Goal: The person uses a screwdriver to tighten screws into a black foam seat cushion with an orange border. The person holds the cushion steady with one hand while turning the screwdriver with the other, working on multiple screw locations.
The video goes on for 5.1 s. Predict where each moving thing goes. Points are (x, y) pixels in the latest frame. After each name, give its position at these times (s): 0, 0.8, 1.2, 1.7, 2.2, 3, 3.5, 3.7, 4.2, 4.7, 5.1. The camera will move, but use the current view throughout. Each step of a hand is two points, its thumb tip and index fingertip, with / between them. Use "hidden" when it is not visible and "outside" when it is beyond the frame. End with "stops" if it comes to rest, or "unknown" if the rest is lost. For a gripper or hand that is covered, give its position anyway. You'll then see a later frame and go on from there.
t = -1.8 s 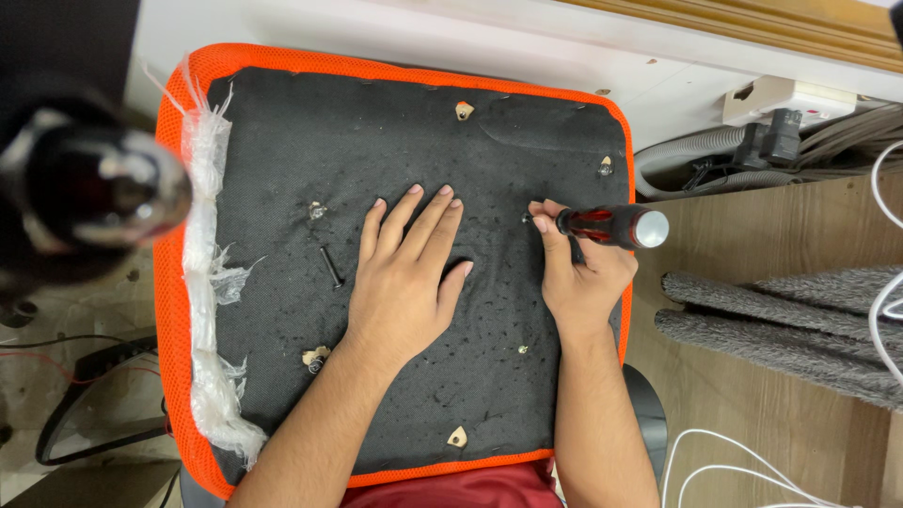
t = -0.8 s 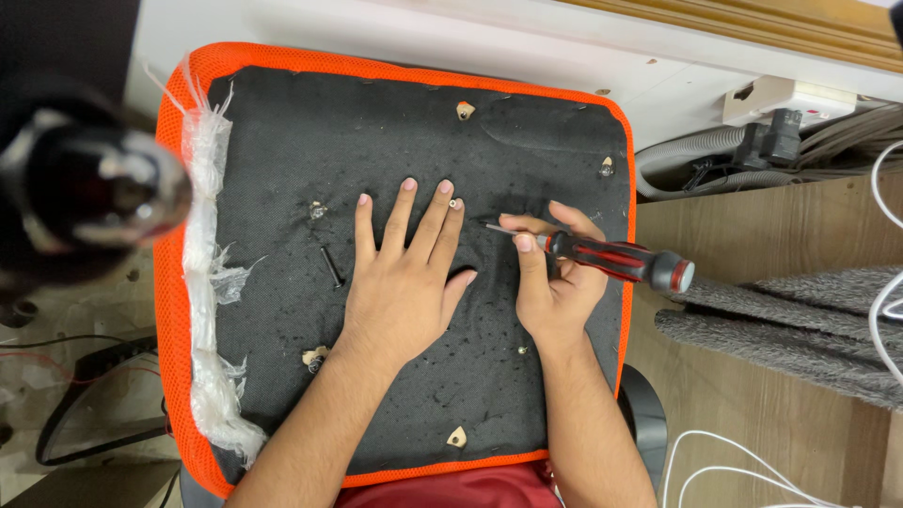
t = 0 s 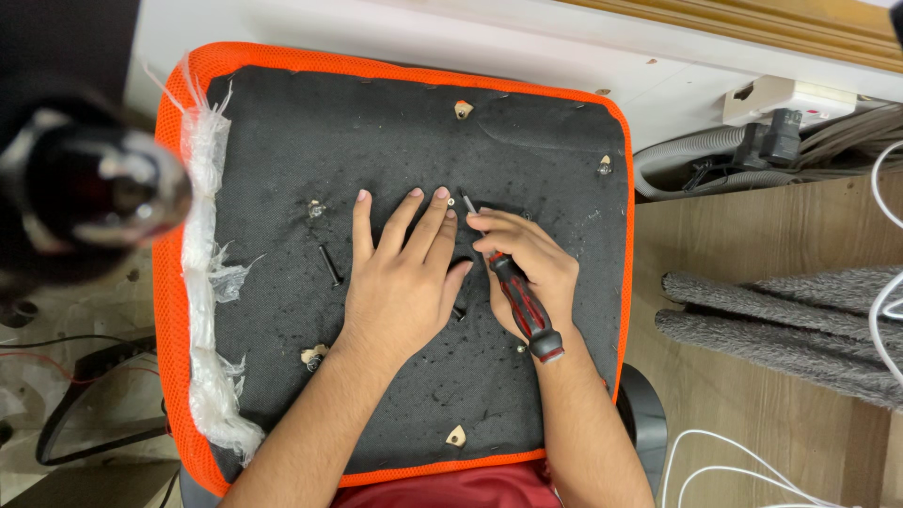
red and black screwdriver: (514, 289) (585, 216) (606, 222) (576, 239) (575, 261) (580, 207) (579, 207) (583, 209) (651, 241) (648, 225) (620, 238)
left hand: (467, 267)/(448, 217) (467, 267)/(445, 199) (470, 266)/(442, 198) (477, 272)/(441, 201) (469, 268)/(450, 209) (410, 336)/(392, 291) (441, 322)/(434, 301) (430, 299)/(449, 281) (452, 278)/(448, 280) (471, 265)/(457, 224) (468, 265)/(448, 204)
right hand: (480, 242)/(479, 242) (536, 231)/(543, 217) (553, 232)/(566, 206) (521, 235)/(539, 209) (522, 258)/(547, 240) (537, 216)/(547, 207) (535, 218)/(547, 206) (544, 217)/(552, 205) (628, 227)/(636, 210) (618, 220)/(629, 203) (577, 232)/(601, 207)

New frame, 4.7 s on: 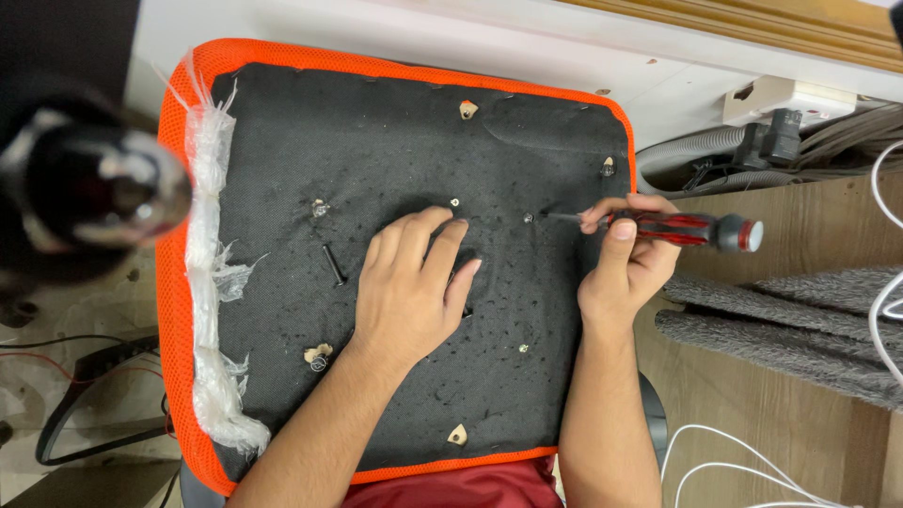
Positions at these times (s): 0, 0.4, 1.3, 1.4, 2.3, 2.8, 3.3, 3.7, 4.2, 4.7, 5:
red and black screwdriver: (652, 226) (624, 239) (623, 232) (654, 222) (510, 268) (604, 258) (565, 254) (631, 222) (604, 230) (520, 265) (508, 268)
left hand: (473, 264)/(460, 223) (470, 265)/(451, 203) (474, 267)/(457, 214) (474, 266)/(456, 215) (499, 294)/(469, 241) (488, 286)/(482, 232) (487, 285)/(479, 238) (489, 286)/(480, 238) (488, 287)/(480, 239) (484, 279)/(453, 197) (448, 244)/(430, 191)
right hand: (622, 220)/(632, 204) (581, 232)/(605, 207) (577, 228)/(586, 199) (618, 242)/(615, 205) (487, 293)/(510, 238) (564, 255)/(580, 244) (536, 258)/(551, 234) (592, 220)/(599, 209) (568, 227)/(579, 214) (509, 278)/(520, 242) (492, 285)/(498, 245)

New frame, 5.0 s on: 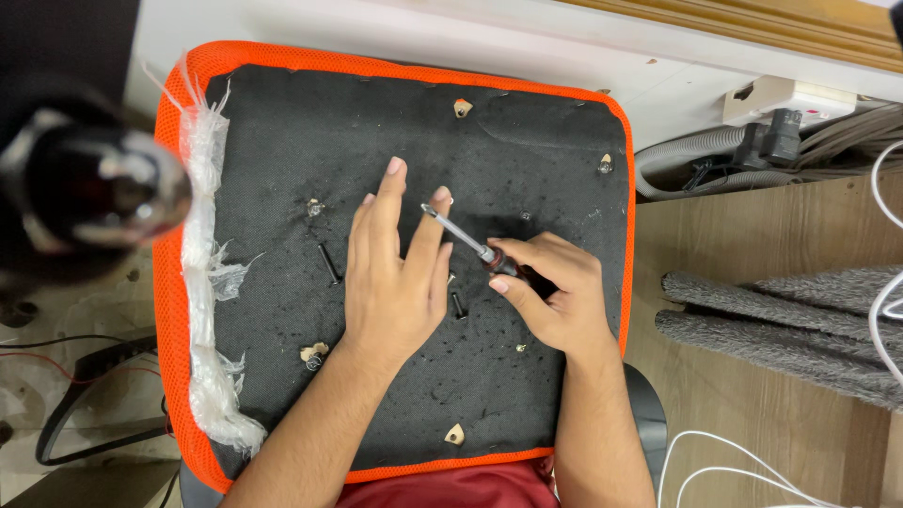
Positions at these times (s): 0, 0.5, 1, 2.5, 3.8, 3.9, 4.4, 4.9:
red and black screwdriver: (506, 265) (496, 275) (458, 365) (620, 242) (611, 223) (616, 228) (623, 210) (626, 212)
left hand: (446, 242)/(427, 188) (443, 236)/(456, 213) (445, 245)/(445, 226) (460, 249)/(451, 202) stops
right hand: (490, 283)/(496, 243) (493, 293)/(490, 255) (534, 326)/(508, 263) (559, 221)/(573, 199) (556, 210)/(583, 164) (571, 220)/(606, 167) (607, 205)/(608, 176) (687, 238)/(605, 199)

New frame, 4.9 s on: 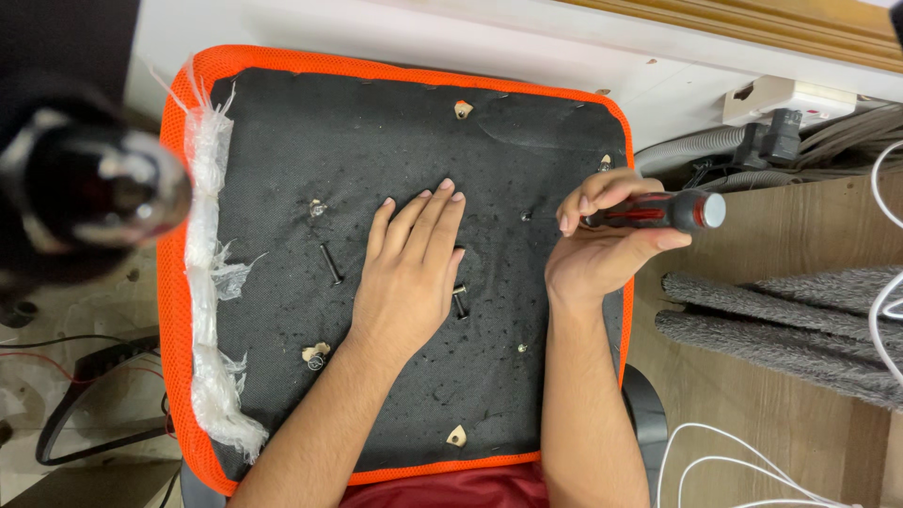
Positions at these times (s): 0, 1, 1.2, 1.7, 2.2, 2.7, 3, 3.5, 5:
red and black screwdriver: (628, 213) (606, 212) (594, 198) (593, 192) (615, 198) (545, 221) (568, 219) (629, 204) (442, 235)
left hand: (461, 253)/(455, 199) (463, 253)/(459, 204) (464, 252)/(460, 206) (464, 254)/(462, 212) stops
right hand: (690, 239)/(607, 200) (612, 234)/(605, 178) (569, 213)/(583, 166) (565, 207)/(598, 184) (578, 201)/(615, 189) (522, 215)/(548, 203) (546, 222)/(577, 198) (601, 205)/(626, 185) (552, 199)/(553, 189)

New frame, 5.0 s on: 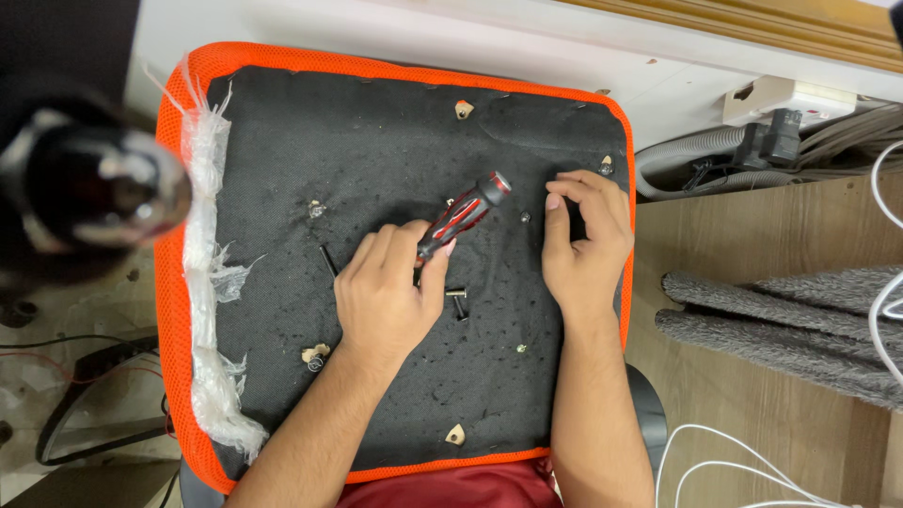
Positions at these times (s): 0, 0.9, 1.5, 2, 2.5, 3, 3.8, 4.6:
right hand: (551, 198)/(551, 188) (525, 223)/(530, 206) (515, 213)/(525, 201) (511, 209)/(521, 200) (511, 208)/(522, 201) (512, 213)/(513, 200) (512, 215)/(509, 203) (509, 214)/(516, 199)

